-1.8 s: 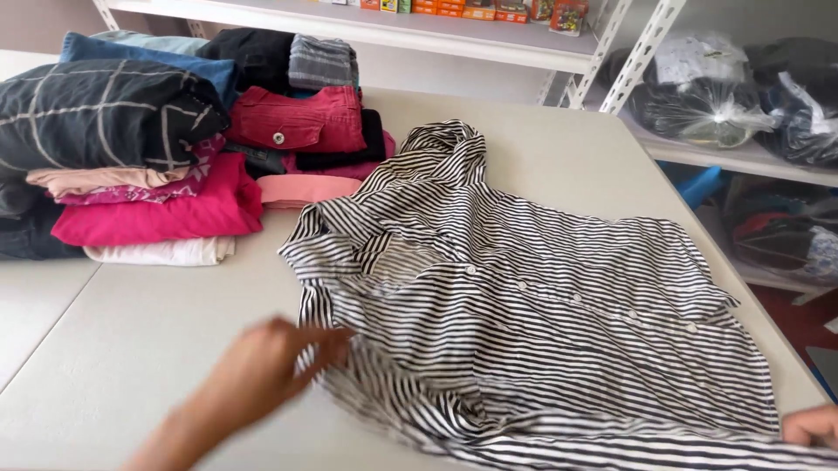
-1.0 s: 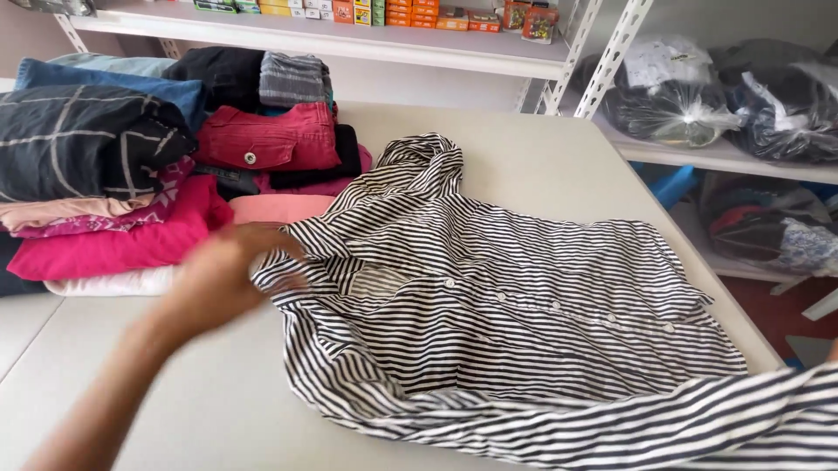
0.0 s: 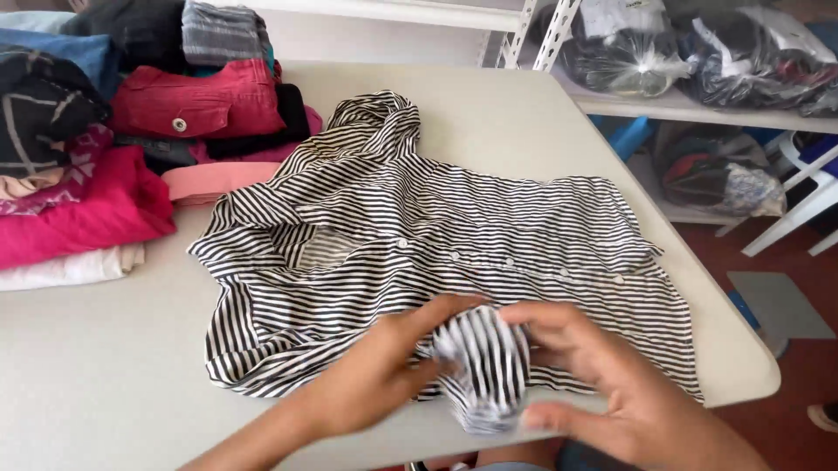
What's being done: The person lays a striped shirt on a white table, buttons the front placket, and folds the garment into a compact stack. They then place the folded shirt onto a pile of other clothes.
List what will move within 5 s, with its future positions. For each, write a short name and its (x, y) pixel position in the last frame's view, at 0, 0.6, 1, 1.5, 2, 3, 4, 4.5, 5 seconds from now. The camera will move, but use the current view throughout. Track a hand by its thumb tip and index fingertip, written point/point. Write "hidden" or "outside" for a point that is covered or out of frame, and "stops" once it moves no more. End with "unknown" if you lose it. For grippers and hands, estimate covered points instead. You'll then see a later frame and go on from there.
black and white striped shirt: (452, 268) (450, 267) (447, 276) (444, 291) (443, 297) (468, 281) (477, 263) stops
left hand: (437, 371)/(463, 281) (263, 432)/(261, 336) (205, 391)/(217, 350) (229, 431)/(227, 372) (167, 427)/(163, 374) (197, 313)/(218, 298) (271, 212)/(265, 185) (257, 219)/(258, 235) (245, 212)/(250, 194)
right hand: (526, 414)/(501, 317) (669, 415)/(643, 383) (674, 391)/(651, 395) (660, 253)/(665, 251) (653, 336)/(659, 311) (328, 260)/(309, 230) (310, 214)/(316, 198) (350, 177)/(345, 169) (270, 267)/(275, 244)

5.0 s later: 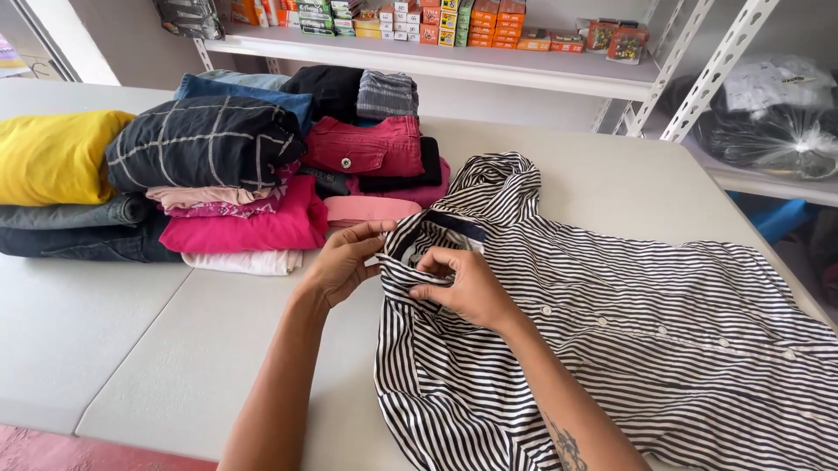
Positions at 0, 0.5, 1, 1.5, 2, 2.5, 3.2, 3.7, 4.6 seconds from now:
black and white striped shirt: (596, 330) (596, 328) (586, 327) (596, 332) (593, 337) (589, 337) (592, 338) (580, 290) (574, 332)
left hand: (390, 243)/(396, 229) (370, 233)/(377, 223) (377, 231)/(375, 220) (414, 305)/(422, 283) (413, 328)/(419, 281) (448, 320)/(454, 269) (401, 321)/(398, 304) (420, 193)/(427, 195) (427, 457)/(443, 374)
right hand: (408, 292)/(415, 274) (433, 266)/(428, 287) (410, 297)/(434, 307) (448, 293)/(455, 275) outside (793, 373)/outside (834, 381)/(826, 363) outside (801, 435)/(759, 399)

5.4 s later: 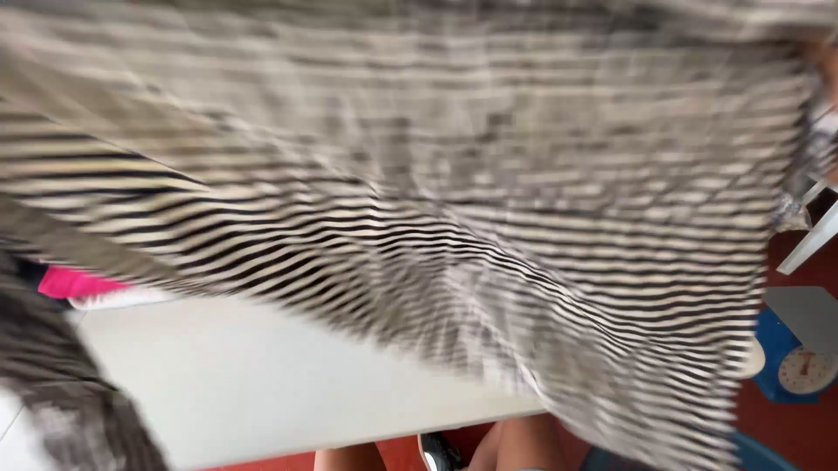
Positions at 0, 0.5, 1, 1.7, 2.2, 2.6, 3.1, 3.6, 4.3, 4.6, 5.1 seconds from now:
black and white striped shirt: (445, 209) (465, 284) (476, 303) (463, 303) (467, 304) (464, 300) (473, 297) (470, 312) (476, 304) (464, 298) (453, 306)
right hand: (773, 86)/(741, 59) (645, 180)/(633, 172) (589, 230)/(611, 240) (532, 286)/(523, 251) (434, 265)/(398, 260) (570, 182)/(545, 165) (502, 4)/outside (599, 187)/(602, 175) (626, 139)/(625, 139) (598, 150)/(595, 155) (566, 200)/(588, 209)

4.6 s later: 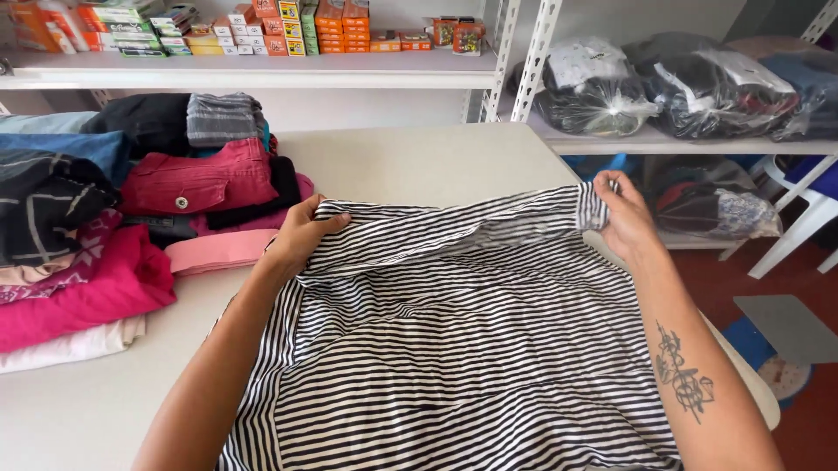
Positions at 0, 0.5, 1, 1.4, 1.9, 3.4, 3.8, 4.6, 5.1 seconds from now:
black and white striped shirt: (452, 340) (439, 346) (451, 358) (435, 349) (449, 344) (453, 329) (451, 326) (464, 339) (464, 350)
left hand: (355, 222)/(340, 216) (382, 285)/(373, 249) (354, 290)/(363, 290) (363, 243)/(365, 231) (347, 253)/(338, 254) (402, 263)/(391, 236) (404, 260)/(393, 232) (229, 452)/(227, 466) outside/(268, 436)
right hand: (595, 177)/(592, 182) (558, 225)/(579, 233) (585, 248)/(582, 233) (558, 216)/(565, 217) (560, 201)/(565, 197) (549, 235)/(537, 221) (549, 238)/(542, 219) (557, 463)/outside outside

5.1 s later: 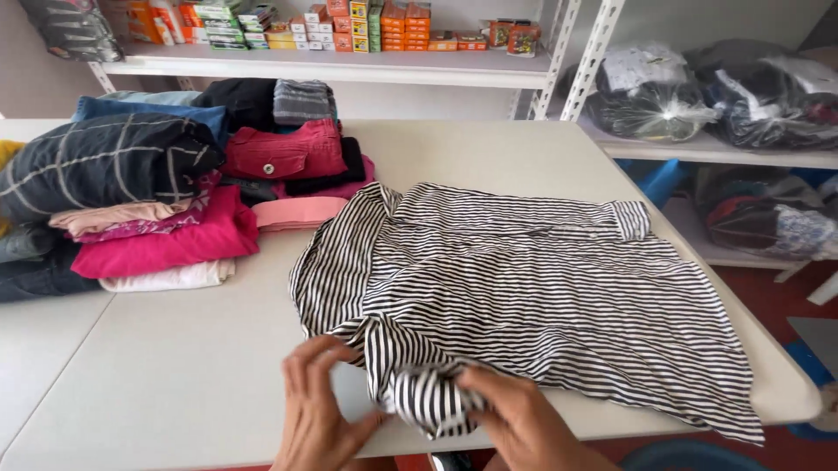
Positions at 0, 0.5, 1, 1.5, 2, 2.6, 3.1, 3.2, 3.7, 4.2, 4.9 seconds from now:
black and white striped shirt: (517, 294) (503, 282) (492, 297) (494, 293) (501, 296) (502, 295) (498, 302) (500, 301) (503, 300) (499, 305) (495, 308)
left hand: (395, 407)/(349, 347) (337, 327)/(348, 338) (404, 442)/(375, 415) (366, 403)/(393, 392) (421, 438)/(388, 418) (369, 321)/(369, 341) (387, 371)/(392, 359) (396, 378)/(375, 389) (387, 348)/(398, 349) (388, 331)/(394, 328) (390, 411)/(406, 357)
right hand: (456, 410)/(446, 397) (565, 314)/(580, 288) (538, 261)/(543, 234) (628, 322)/(600, 300) (625, 268)/(633, 252) (712, 224)/(717, 190) (690, 326)/(690, 302) (697, 307)/(692, 317) (751, 293)/(758, 281) (765, 309)/(777, 309) (767, 454)/(699, 388)

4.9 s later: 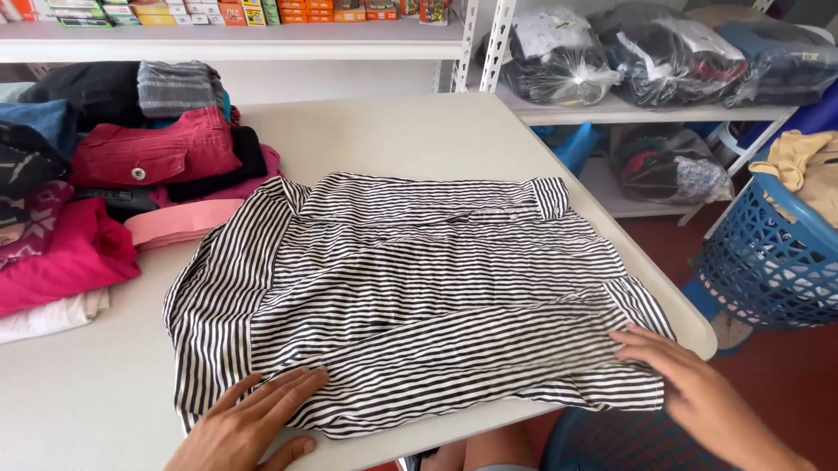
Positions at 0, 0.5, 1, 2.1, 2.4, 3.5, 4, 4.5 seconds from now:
black and white striped shirt: (419, 301) (426, 303) (435, 301) (438, 243) (461, 283) (422, 265) (413, 266) (428, 261)
left hand: (313, 434)/(325, 371) (238, 424)/(277, 401) (199, 373)/(217, 372) (276, 167)/(271, 186) (218, 283)/(199, 312) (410, 267)/(414, 242) (301, 253)/(317, 233) (376, 411)/(399, 392)
right hand: (678, 399)/(617, 350) (655, 372)/(631, 354) (711, 297)/(698, 289) (610, 171)/(605, 167) (711, 248)/(701, 229) (439, 250)/(434, 212) (542, 243)/(546, 219) (422, 226)/(437, 182)

